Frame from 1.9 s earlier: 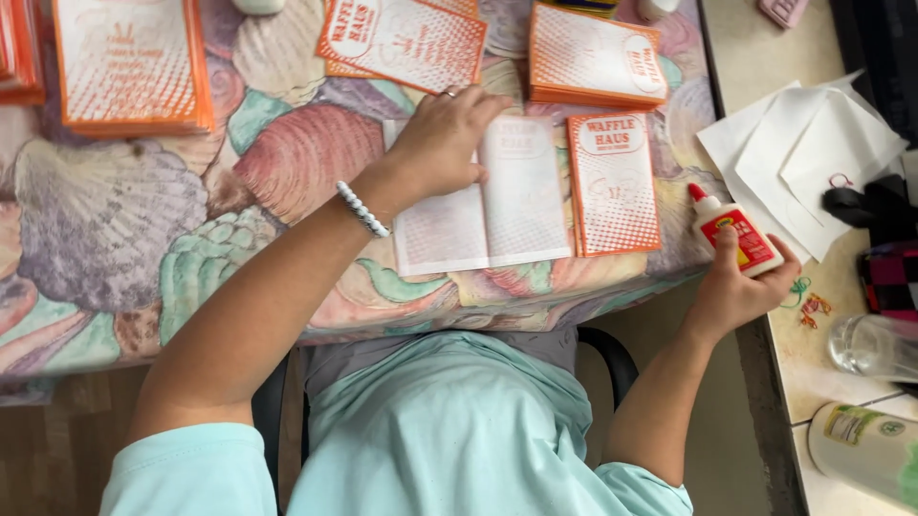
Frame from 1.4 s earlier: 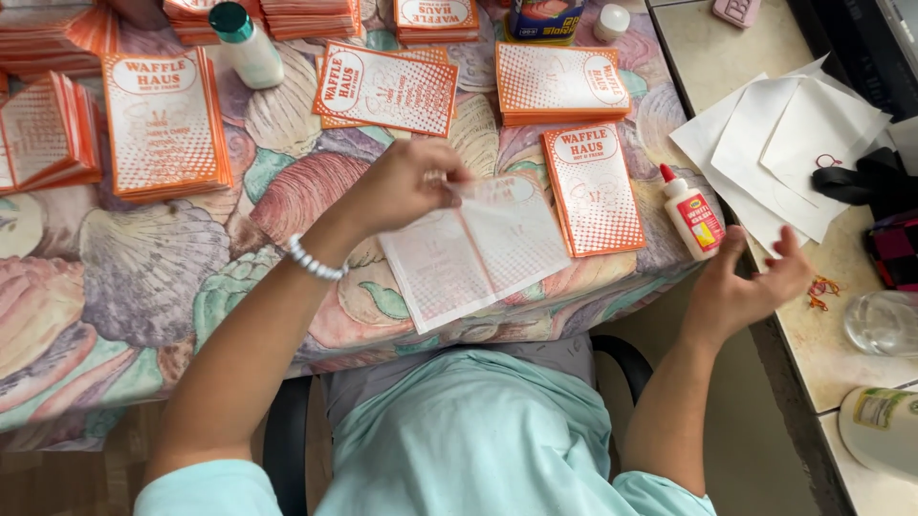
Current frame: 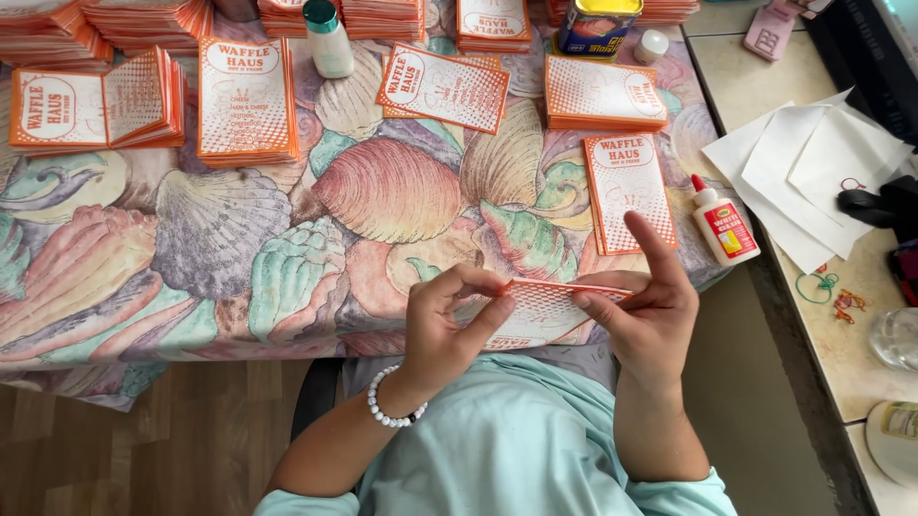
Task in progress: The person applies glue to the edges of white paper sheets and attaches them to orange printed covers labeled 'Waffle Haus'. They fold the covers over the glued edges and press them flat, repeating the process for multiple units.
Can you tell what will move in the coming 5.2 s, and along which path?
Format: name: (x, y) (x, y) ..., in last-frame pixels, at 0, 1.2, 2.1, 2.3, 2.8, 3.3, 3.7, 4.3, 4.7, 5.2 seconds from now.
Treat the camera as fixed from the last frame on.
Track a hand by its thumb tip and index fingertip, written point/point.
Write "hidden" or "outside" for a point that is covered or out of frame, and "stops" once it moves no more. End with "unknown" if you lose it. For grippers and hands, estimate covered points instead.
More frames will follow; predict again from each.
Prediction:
orange and white Waffle Haus paper wrapper: (545, 311) (531, 313) (487, 305) (482, 302) (487, 294) (549, 261) (539, 261) (545, 267) (545, 267) (541, 258)
left hand: (512, 301)/(507, 284) (494, 286)/(494, 284) (473, 280)/(468, 283) (439, 275)/(444, 278) (427, 292)/(432, 274) (485, 253)/(485, 247) (460, 246)/(455, 227) (456, 251)/(456, 244) (457, 250)/(454, 244) (465, 254)/(463, 250)
right hand: (576, 301)/(636, 215) (618, 273)/(629, 239) (505, 265)/(506, 270) (609, 218)/(600, 234) (534, 261)/(536, 260) (569, 265)/(583, 198) (599, 243)/(628, 198) (619, 246)/(675, 195) (621, 246)/(680, 190) (627, 248)/(672, 187)

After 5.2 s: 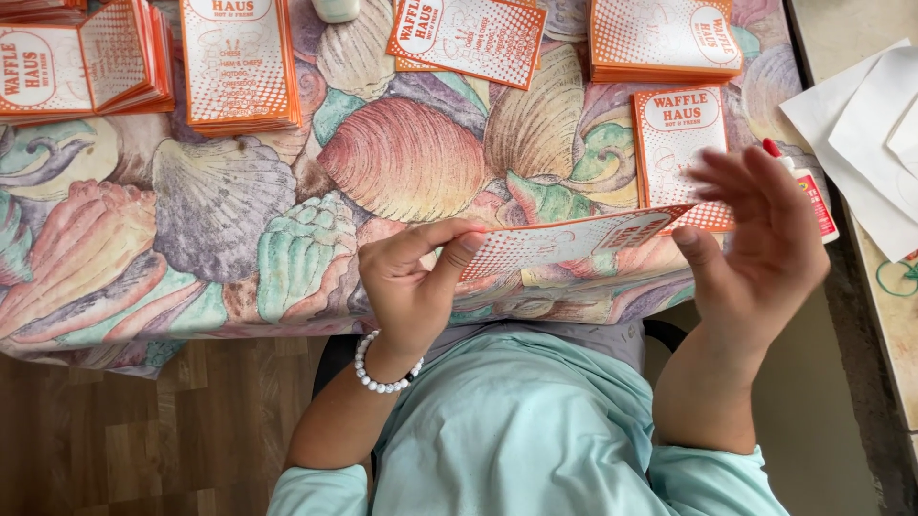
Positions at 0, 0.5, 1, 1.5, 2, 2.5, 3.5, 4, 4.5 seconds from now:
orange and white Waffle Haus paper wrapper: (567, 241) (523, 261) (498, 237) (488, 240) (500, 236) (505, 236) (496, 235) (505, 235) (512, 232)
left hand: (478, 234)/(475, 229) (488, 229)/(488, 228) (446, 196)/(441, 192) (466, 262)/(467, 216) (468, 265)/(470, 218) stops
right hand: (672, 232)/(740, 156) (541, 223)/(554, 221) (517, 225)/(511, 197) (499, 248)/(491, 216) (539, 239)/(534, 186) (568, 240)/(556, 190) (524, 240)/(505, 189) (595, 236)/(577, 184) (579, 233)/(568, 178)

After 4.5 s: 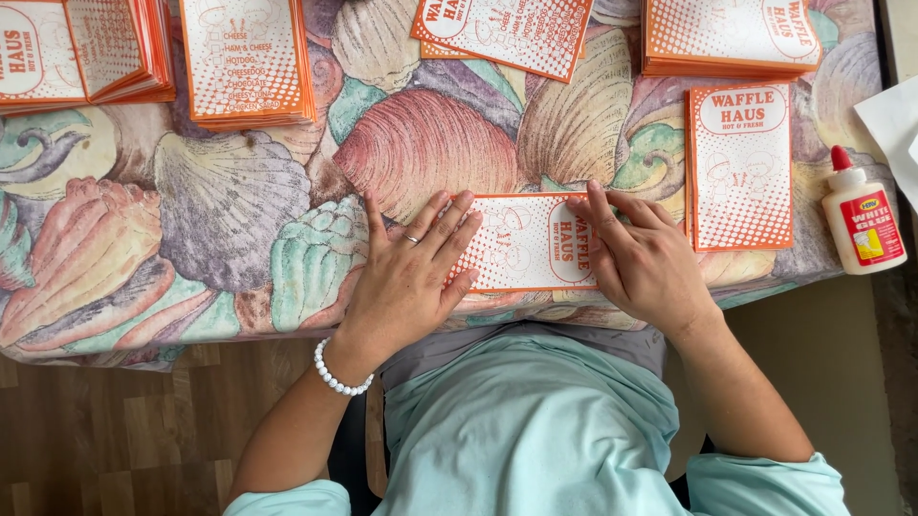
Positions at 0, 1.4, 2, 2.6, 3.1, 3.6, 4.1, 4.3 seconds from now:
orange and white Waffle Haus paper wrapper: (524, 242) (513, 252) (722, 258) (754, 177) stops
orange and white Waffle Haus paper wrapper: (502, 27) (502, 27) (502, 27) (508, 1) (541, 177) (573, 218) (611, 199) (605, 191)
left hand: (475, 272)/(483, 215) (479, 282)/(475, 231) (585, 315)/(563, 305) (598, 62)/(572, 61) (555, 255)/(545, 232) (524, 248)/(519, 251) (537, 326)/(545, 231) (530, 301)/(513, 236)
right hand: (597, 239)/(587, 179) (661, 273)/(637, 256) (742, 277)/(738, 287) (825, 141)/(862, 106) (668, 231)/(689, 190) (572, 275)/(600, 222) (583, 269)/(564, 244) (592, 269)/(570, 249)

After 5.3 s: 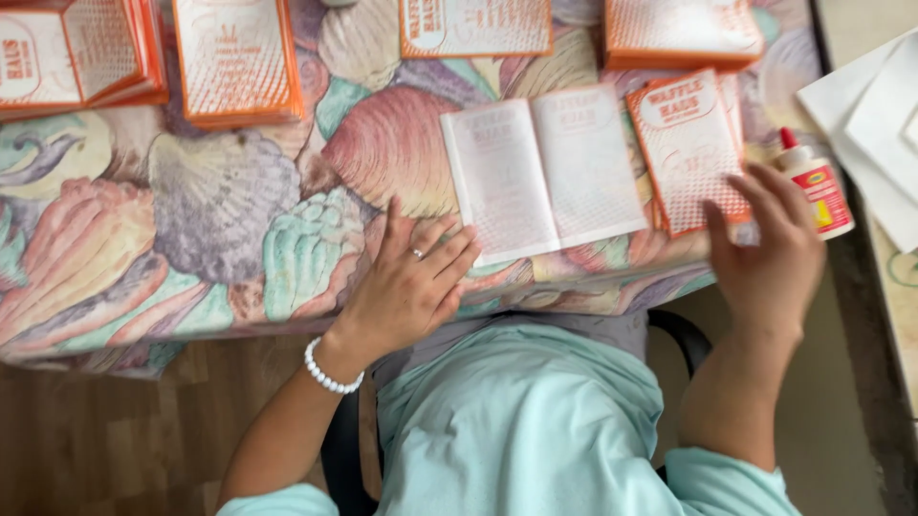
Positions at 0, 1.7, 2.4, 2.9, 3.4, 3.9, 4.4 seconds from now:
white glue bottle with red cap: (815, 191) (698, 243) (556, 224) (551, 230) (580, 221) (619, 213) (658, 207)
orange and white Waffle Haus paper wrapper: (544, 173) (560, 175) (554, 167) (553, 165) (555, 164) (557, 161) (561, 157)
left hand: (467, 285)/(481, 249) (483, 285)/(493, 259) (474, 294)/(501, 257) (473, 296)/(504, 255) (473, 294)/(501, 257) (469, 288)/(495, 254) (470, 283)/(494, 253)
right hand: (708, 205)/(727, 184) (704, 253)/(726, 211) (554, 228)/(584, 222) (552, 232)/(582, 230) (578, 224)/(608, 230) (613, 212)/(640, 204) (650, 202)/(675, 203)

